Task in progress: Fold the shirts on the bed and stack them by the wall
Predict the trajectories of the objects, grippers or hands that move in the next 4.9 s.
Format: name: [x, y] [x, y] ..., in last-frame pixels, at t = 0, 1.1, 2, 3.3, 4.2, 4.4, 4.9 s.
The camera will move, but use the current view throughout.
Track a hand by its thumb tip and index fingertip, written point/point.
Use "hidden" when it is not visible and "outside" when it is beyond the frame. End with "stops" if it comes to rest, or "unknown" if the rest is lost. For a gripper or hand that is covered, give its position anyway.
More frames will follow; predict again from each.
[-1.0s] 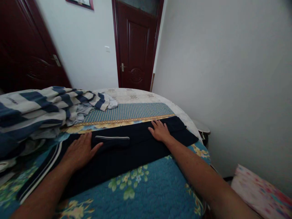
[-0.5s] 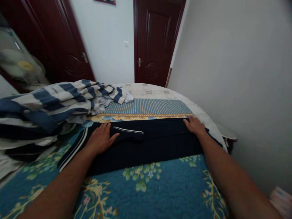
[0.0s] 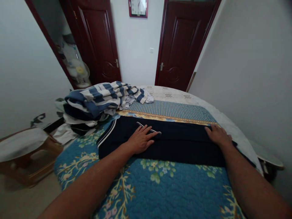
navy polo shirt with white trim: [163, 141] [163, 141] [156, 138] [153, 139] [152, 139] [153, 139] [151, 139]
left hand: [153, 141]/[157, 133] [153, 134]/[144, 122] stops
right hand: [206, 127]/[210, 125] [173, 131]/[176, 123] [226, 137]/[232, 139] [209, 135]/[211, 135] [226, 138]/[229, 139] [226, 140]/[225, 141] [210, 130]/[210, 127]

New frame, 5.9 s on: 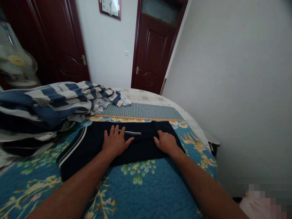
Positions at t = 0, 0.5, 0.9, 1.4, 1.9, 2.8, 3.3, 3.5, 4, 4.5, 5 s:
navy polo shirt with white trim: [128, 145] [127, 144] [122, 145] [122, 145] [122, 145] [122, 145] [122, 145] [122, 145] [125, 144] stops
left hand: [133, 137]/[124, 127] [153, 148]/[161, 139] [160, 154]/[163, 152] [162, 156]/[165, 155] [161, 158]/[164, 157] [160, 161]/[163, 159] [158, 163]/[160, 159] [156, 160]/[161, 158] [157, 159]/[161, 157] [159, 158]/[163, 156] [159, 158]/[163, 156]
right hand: [156, 137]/[158, 136] [171, 130]/[168, 126] [162, 136]/[157, 129] [154, 130]/[152, 125] [152, 128]/[151, 123] [153, 127]/[152, 124] [153, 126]/[152, 123] [155, 125]/[154, 126] [156, 126]/[155, 126] [164, 126]/[162, 125] [164, 130]/[167, 126]

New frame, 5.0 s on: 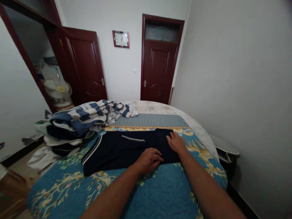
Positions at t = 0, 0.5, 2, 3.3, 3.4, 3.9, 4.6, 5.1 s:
navy polo shirt with white trim: [133, 148] [133, 148] [129, 149] [121, 150] stops
left hand: [160, 163]/[164, 161] [159, 164]/[164, 162] [153, 156]/[156, 154] [136, 139]/[140, 139] [135, 137]/[139, 141] [136, 142]/[135, 133] [129, 142]/[132, 137] [140, 148]/[139, 139]
right hand: [168, 137]/[171, 133] [174, 151]/[179, 143] [176, 147]/[178, 141] [145, 135]/[147, 131] [140, 139]/[141, 134] [143, 139]/[143, 137] [140, 144]/[142, 137] [142, 142]/[144, 136]

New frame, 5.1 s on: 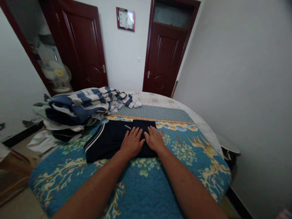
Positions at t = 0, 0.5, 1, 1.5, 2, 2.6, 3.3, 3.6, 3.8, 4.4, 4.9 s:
navy polo shirt with white trim: [124, 139] [124, 139] [124, 139] [124, 139] [124, 139] [124, 139] [126, 140] [129, 139] [147, 140] [150, 142] [137, 140]
left hand: [143, 140]/[143, 131] [143, 142]/[138, 130] [143, 142]/[138, 130] [143, 142]/[138, 130] [143, 141]/[139, 130] [143, 147]/[135, 134] [134, 146]/[131, 143] [132, 142]/[131, 139] [129, 137]/[130, 133] [120, 131]/[121, 130] [118, 131]/[122, 131]
right hand: [146, 133]/[148, 128] [146, 125]/[150, 124] [151, 121]/[152, 122] [151, 140]/[154, 131] [150, 144]/[154, 134] [152, 125]/[154, 123] [150, 133]/[150, 135] [154, 132]/[153, 131] [167, 131]/[166, 130] [167, 128]/[166, 127] [133, 128]/[136, 129]

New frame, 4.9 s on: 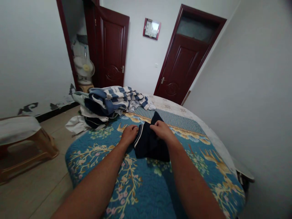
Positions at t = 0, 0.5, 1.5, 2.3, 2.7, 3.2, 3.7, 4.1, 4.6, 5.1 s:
left hand: [136, 127]/[139, 128] [146, 134]/[140, 139] [151, 141]/[148, 131] [151, 141]/[147, 130] [152, 142]/[146, 131] [151, 141]/[146, 131] [152, 127]/[147, 123] [150, 127]/[145, 121] [140, 137]/[144, 131] [134, 140]/[144, 135]
right hand: [152, 127]/[154, 129] [161, 134]/[159, 132] [158, 135]/[158, 131] [153, 123]/[157, 126] [157, 124]/[157, 125] [154, 145]/[159, 136] [154, 147]/[159, 136] [154, 147]/[159, 136] [155, 146]/[158, 135] [150, 156]/[145, 146]

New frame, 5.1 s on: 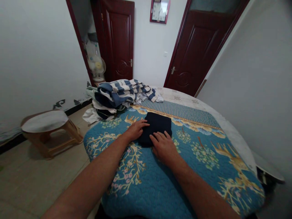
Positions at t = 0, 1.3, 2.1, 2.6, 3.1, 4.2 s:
navy polo shirt with white trim: [155, 129] [165, 124] [160, 131] [161, 131] stops
left hand: [140, 130]/[150, 125] [150, 114]/[151, 112] [150, 117]/[146, 111] [153, 123]/[149, 111] [149, 121]/[146, 115] [140, 116]/[141, 114]
right hand: [154, 145]/[150, 136] [177, 123]/[174, 120] [177, 130]/[176, 129] [175, 129]/[177, 129] [180, 132]/[183, 128] [187, 127]/[187, 124]

